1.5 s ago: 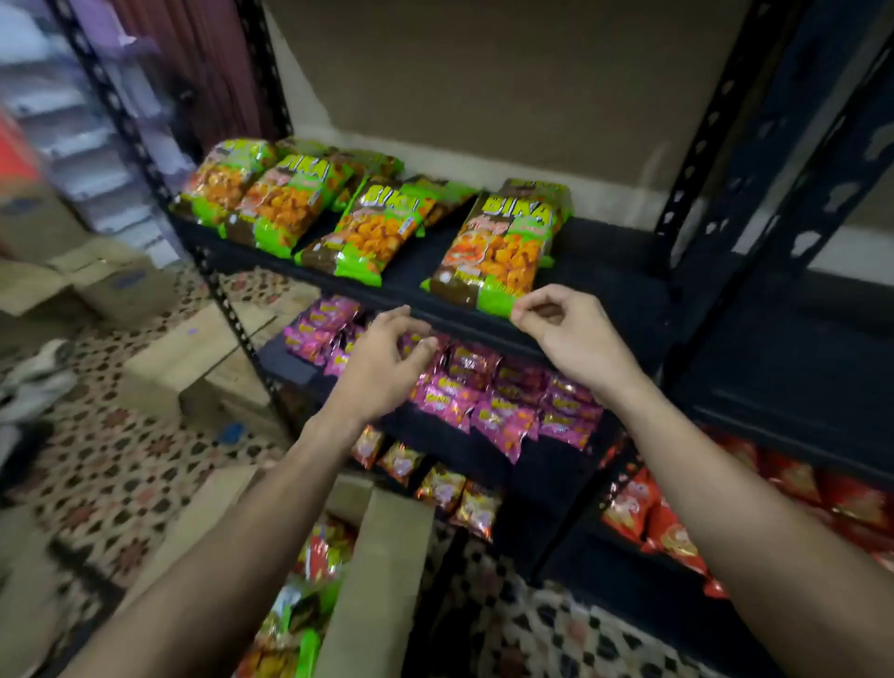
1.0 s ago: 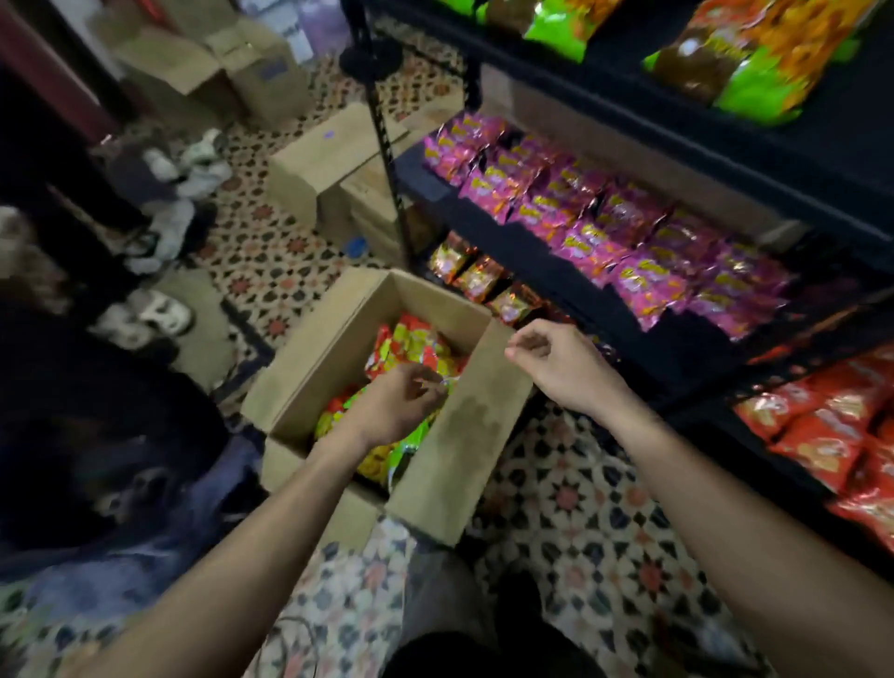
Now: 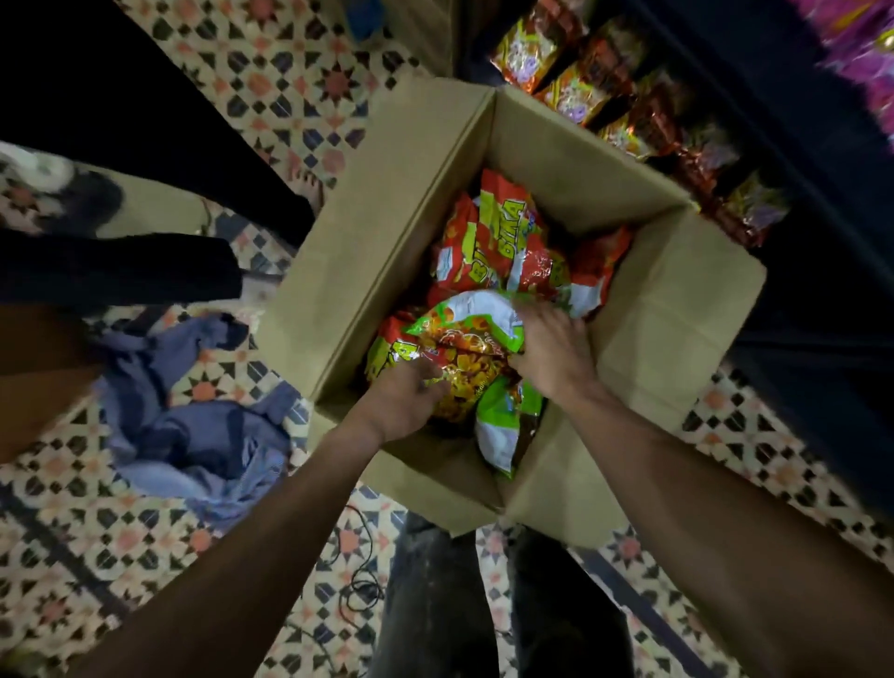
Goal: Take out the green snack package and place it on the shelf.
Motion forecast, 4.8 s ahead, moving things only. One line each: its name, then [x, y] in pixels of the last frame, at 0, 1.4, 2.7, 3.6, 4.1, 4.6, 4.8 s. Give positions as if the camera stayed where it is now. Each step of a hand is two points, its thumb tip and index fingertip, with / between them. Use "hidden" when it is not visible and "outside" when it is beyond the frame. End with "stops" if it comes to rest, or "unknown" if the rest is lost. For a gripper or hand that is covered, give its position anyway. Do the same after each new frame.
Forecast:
green BIKA Honey Crab snack bag: [506, 419] outside hidden hidden hidden hidden hidden
green BIKA Honey Crab snack bag: [465, 347] [597, 414] hidden hidden hidden hidden hidden
left hand: [446, 383]/[439, 379] [636, 513]/[610, 500] unknown
right hand: [507, 359]/[517, 301] outside unknown

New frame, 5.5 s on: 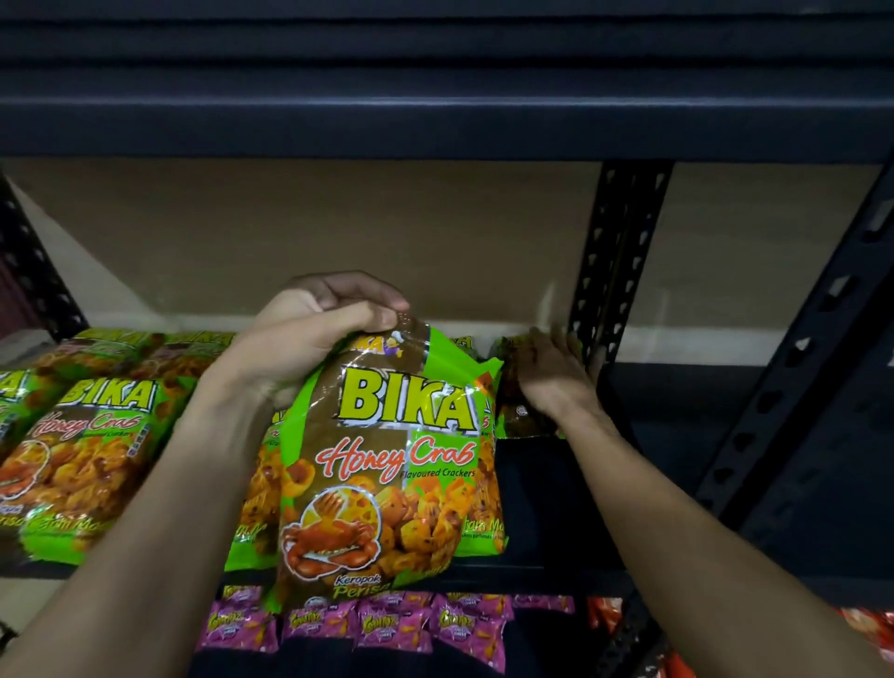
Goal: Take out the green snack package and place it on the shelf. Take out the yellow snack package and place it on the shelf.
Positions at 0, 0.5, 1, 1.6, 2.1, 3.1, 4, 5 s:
green BIKA Honey Crab snack bag: [538, 389] hidden hidden hidden hidden [543, 368] [543, 368] hidden
green BIKA Honey Crab snack bag: [384, 461] [534, 402] [552, 396] [552, 395] [575, 421] [571, 471] [604, 498] hidden
left hand: [394, 323]/[407, 314] [504, 280]/[494, 285] [578, 271]/[544, 284] [589, 251]/[578, 262] [503, 398]/[483, 372] [487, 446]/[461, 385] [425, 535]/[405, 498] outside
right hand: [522, 348]/[530, 335] [554, 339]/[538, 353] [565, 337]/[560, 358] [569, 329]/[573, 353] [603, 370]/[650, 360] [523, 443]/[550, 403] [504, 508]/[510, 472] outside

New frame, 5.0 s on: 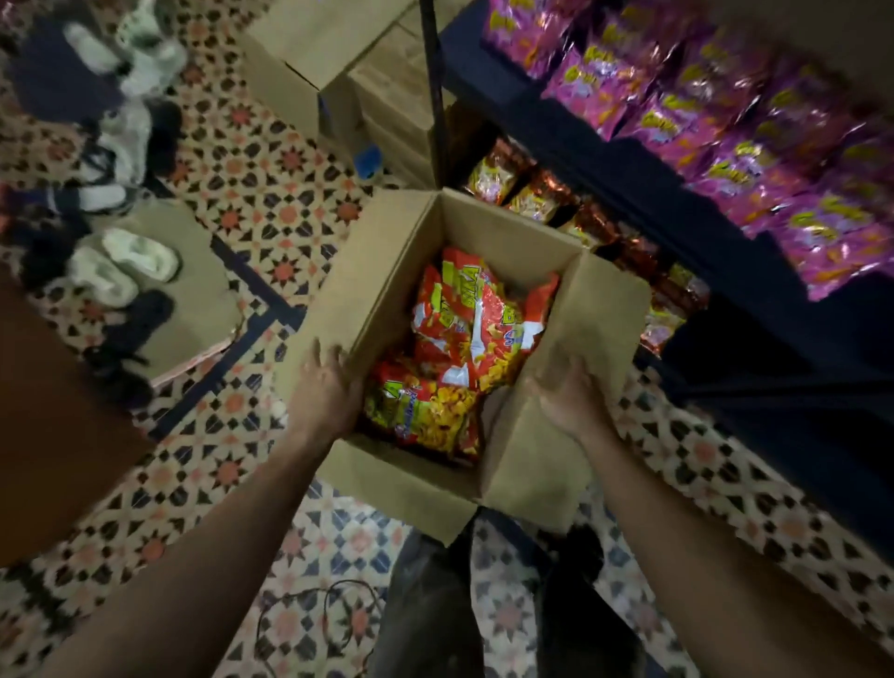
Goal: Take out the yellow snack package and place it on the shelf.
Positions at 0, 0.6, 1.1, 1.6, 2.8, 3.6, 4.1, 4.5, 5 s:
open cardboard box: [461, 356] [451, 348] [577, 486] outside outside outside stops
yellow and red BIKA Seafood snack bag: [439, 319] [439, 308] [573, 431] outside outside outside outside outside outside
yellow and red BIKA Seafood snack bag: [422, 410] [419, 399] [532, 542] outside outside outside outside outside outside
left hand: [358, 376]/[334, 349] [366, 330]/[368, 326] [477, 444]/[470, 431] outside outside outside outside outside outside
right hand: [522, 381]/[570, 364] [526, 388]/[542, 368] [689, 555]/[682, 537] outside outside outside outside outside outside

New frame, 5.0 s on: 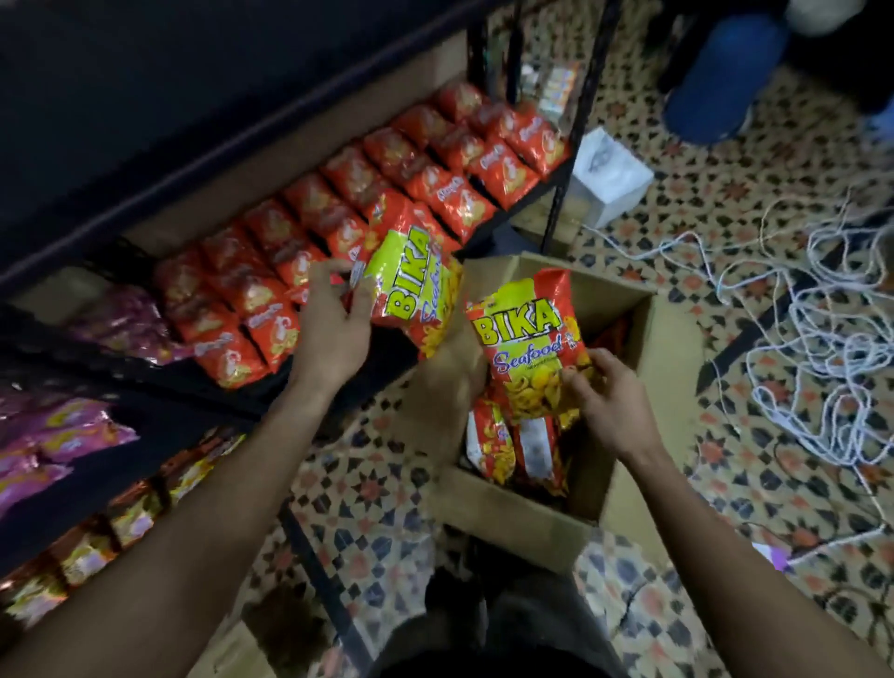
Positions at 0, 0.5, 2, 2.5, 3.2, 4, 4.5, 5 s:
yellow and red BIKA Seafood snack bag: [412, 280] [116, 320] [43, 140] [17, 118] outside outside stops
yellow and red BIKA Seafood snack bag: [531, 343] [225, 201] outside outside outside outside outside outside
left hand: [371, 277]/[359, 268] outside outside outside outside outside outside outside
right hand: [560, 369]/[566, 357] [316, 229]/[328, 205] outside outside outside outside outside [34, 71]/[15, 71]

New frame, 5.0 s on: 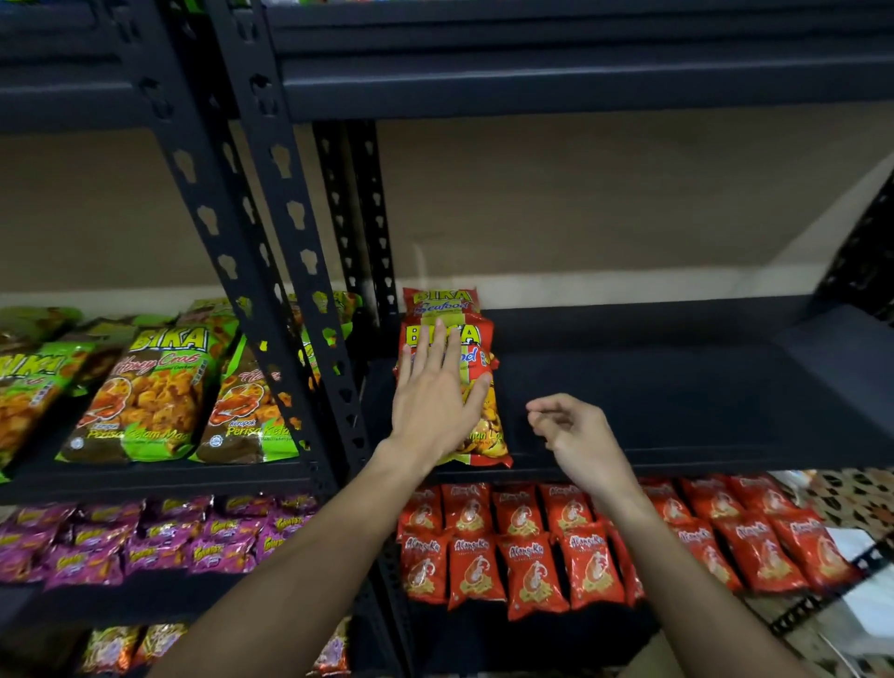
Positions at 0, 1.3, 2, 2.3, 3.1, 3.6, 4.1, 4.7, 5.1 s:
yellow and red BIKA Seafood snack bag: hidden outside outside outside outside [804, 374] [627, 393] [591, 384] [608, 362]
yellow and red BIKA Seafood snack bag: hidden outside outside outside outside [618, 445] [483, 399] [455, 401] [450, 383]
left hand: [486, 370]/[451, 324] outside outside outside [748, 654]/[766, 659] [551, 335]/[563, 353] [425, 294]/[439, 312] [402, 305]/[409, 305] [393, 303]/[403, 305]
right hand: [533, 416]/[524, 411] outside outside outside outside [843, 347]/[860, 334] [609, 436]/[604, 411] [622, 384]/[619, 358] [594, 367]/[617, 354]

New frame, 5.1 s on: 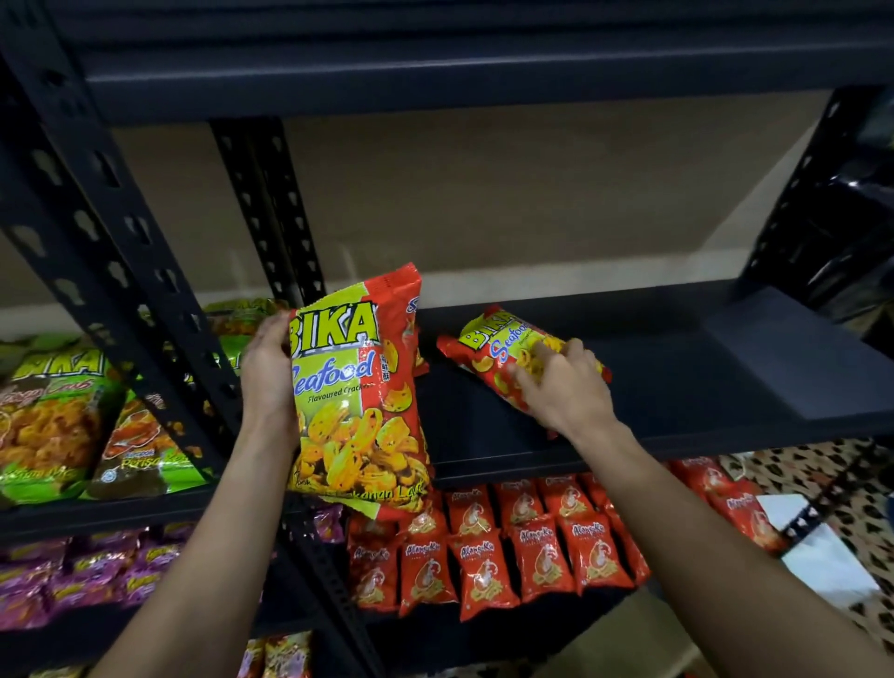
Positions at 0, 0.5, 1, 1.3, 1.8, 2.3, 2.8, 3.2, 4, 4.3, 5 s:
yellow and red BIKA Seafood snack bag: [520, 361] [489, 351] [469, 325] [466, 319] [467, 284] stops
yellow and red BIKA Seafood snack bag: [358, 394] [363, 384] [365, 381] [371, 382] [448, 348] [516, 372] [514, 372] [499, 372] [482, 379] [480, 379] [477, 384]
left hand: [289, 313]/[307, 313] [293, 315]/[310, 306] [298, 308]/[312, 300] [315, 299]/[326, 304] [370, 292]/[382, 293] [460, 296]/[466, 304] [458, 284]/[456, 299] [433, 295]/[416, 292] [406, 374]/[385, 334] stops
right hand: [514, 363]/[540, 348] [484, 369]/[498, 331] [453, 348]/[473, 312] [452, 343]/[471, 307] [518, 297]/[479, 329] [529, 368]/[520, 373] [530, 370]/[527, 376] [509, 358]/[516, 380] [460, 370]/[487, 319] [447, 379]/[462, 325] [445, 380]/[462, 331]

